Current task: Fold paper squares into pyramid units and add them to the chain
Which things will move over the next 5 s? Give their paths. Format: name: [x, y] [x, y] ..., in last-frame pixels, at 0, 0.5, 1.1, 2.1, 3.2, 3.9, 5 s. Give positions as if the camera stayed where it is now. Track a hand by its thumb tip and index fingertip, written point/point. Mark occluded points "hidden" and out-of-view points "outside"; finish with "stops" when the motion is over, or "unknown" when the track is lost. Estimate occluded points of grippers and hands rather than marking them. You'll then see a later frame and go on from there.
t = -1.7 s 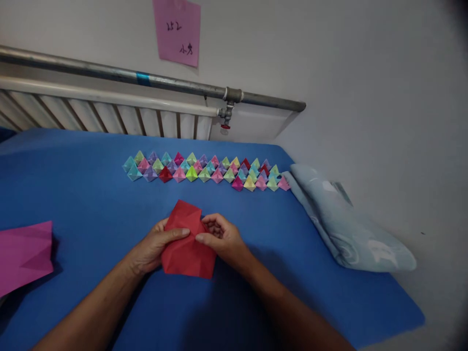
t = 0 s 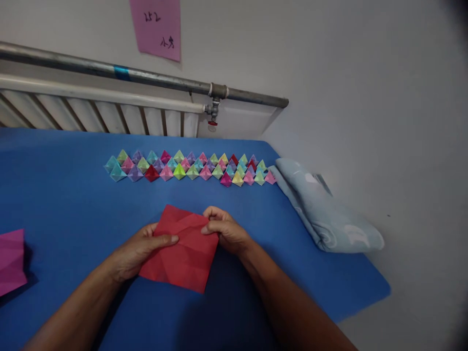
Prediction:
red paper square: [182, 250] [181, 244] [182, 239] [174, 232] [176, 226] stops
left hand: [180, 236]/[183, 231] [180, 232]/[178, 230] [180, 231]/[176, 227] [156, 220]/[153, 223] [157, 233]/[155, 234] [155, 235]/[156, 226] [172, 248]/[190, 232]
right hand: [202, 230]/[208, 220] [205, 220]/[208, 216] [211, 215]/[207, 211] [203, 237]/[187, 229] [200, 224]/[198, 212] [198, 224]/[197, 230] [186, 256]/[185, 234]

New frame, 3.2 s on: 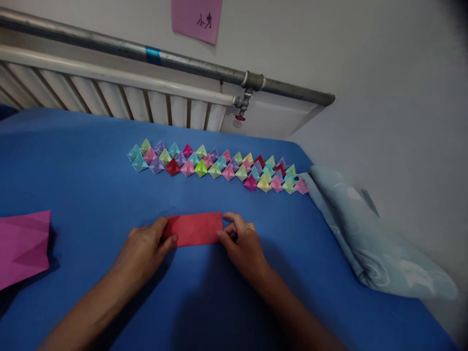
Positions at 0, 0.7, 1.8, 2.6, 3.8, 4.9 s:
red paper square: [195, 229] [193, 230] [193, 228] [188, 232] [188, 267] [188, 267]
left hand: [174, 234]/[172, 235] [172, 235]/[173, 224] [188, 253]/[208, 237] [153, 268]/[171, 243] [173, 260]/[172, 249] [167, 242]/[155, 261]
right hand: [220, 230]/[219, 217] [218, 231]/[216, 237] [204, 267]/[204, 240] [207, 233]/[204, 214] [210, 258]/[214, 231] [208, 259]/[205, 245]

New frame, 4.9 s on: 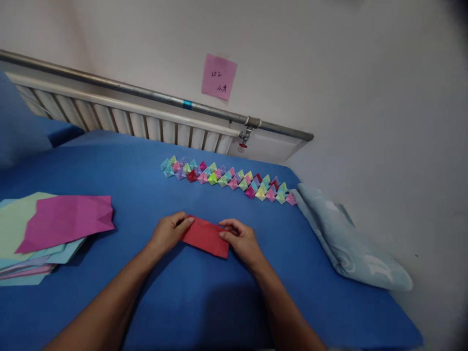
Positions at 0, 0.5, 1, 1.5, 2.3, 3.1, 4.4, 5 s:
left hand: [194, 218]/[184, 231] [191, 224]/[187, 225] [206, 236]/[196, 233] [206, 246]/[194, 235] [202, 249]/[205, 246] [209, 265]/[210, 251] [207, 250]/[205, 252] [207, 246]/[202, 249]
right hand: [220, 233]/[218, 225] [220, 238]/[209, 234] [216, 240]/[212, 240] [209, 252]/[211, 238] [213, 247]/[214, 230] [216, 240]/[212, 228] [229, 248]/[225, 248] [228, 244]/[229, 249]

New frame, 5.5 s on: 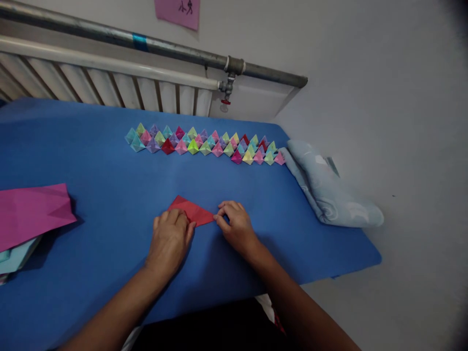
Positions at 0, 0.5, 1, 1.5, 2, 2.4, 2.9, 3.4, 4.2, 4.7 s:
red paper square: [190, 212] [191, 213] [188, 213] [187, 215] [205, 230] [208, 242] [208, 237] [209, 236] [208, 232] [206, 227]
left hand: [192, 221]/[189, 222] [188, 223]/[188, 220] [178, 238]/[196, 228] [185, 239]/[189, 230] [189, 240]/[194, 236] [189, 241]/[189, 238] [199, 247]/[203, 247] [207, 251]/[206, 248] [204, 248]/[207, 245] [205, 240]/[204, 244]
right hand: [215, 214]/[217, 219] [216, 215]/[218, 218] [218, 216]/[214, 213] [213, 221]/[216, 224] [221, 230]/[222, 226] [207, 235]/[204, 216] [210, 232]/[203, 219] [227, 234]/[222, 225] [231, 233]/[224, 233] [228, 230]/[228, 234]

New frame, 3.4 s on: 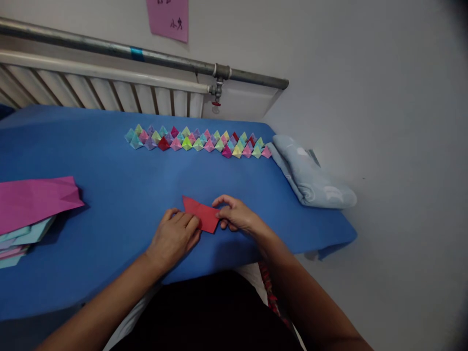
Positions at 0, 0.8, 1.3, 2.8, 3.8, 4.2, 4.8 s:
red paper square: [201, 215] [200, 213] [198, 209] [197, 209] [195, 211] [205, 174] [204, 164]
left hand: [199, 227]/[198, 225] [197, 224]/[199, 223] [197, 218]/[197, 222] [188, 223]/[203, 216] [180, 228]/[185, 216] [203, 178]/[198, 180] [197, 161]/[198, 168]
right hand: [217, 214]/[212, 207] [220, 213]/[215, 214] [218, 212]/[218, 215] [218, 216]/[208, 212] [206, 216]/[208, 215] [210, 182]/[216, 185] [216, 154]/[215, 155]

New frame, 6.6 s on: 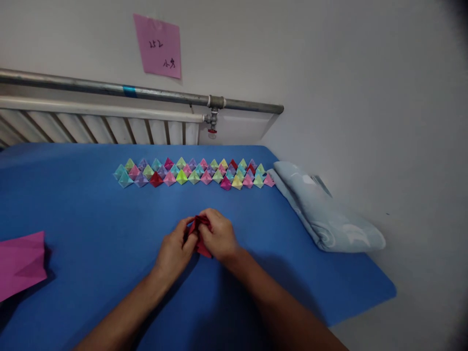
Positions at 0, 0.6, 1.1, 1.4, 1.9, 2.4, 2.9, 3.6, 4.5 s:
red paper square: [201, 237] [199, 239] [196, 235] [196, 236] [196, 234] [192, 232] [186, 231] [189, 233] [187, 227]
left hand: [197, 233]/[198, 220] [194, 232]/[194, 222] [192, 232]/[193, 218] [190, 228]/[191, 217] [187, 232]/[188, 217] [181, 234]/[185, 217] [179, 225]/[183, 218] [179, 232]/[188, 220] [184, 218]/[182, 214]
right hand: [203, 224]/[196, 221] [201, 227]/[191, 223] [201, 227]/[188, 219] [202, 225]/[189, 218] [202, 227]/[192, 221] [197, 230]/[191, 223] [192, 233]/[185, 230] [201, 227]/[190, 222] [207, 218]/[199, 208]

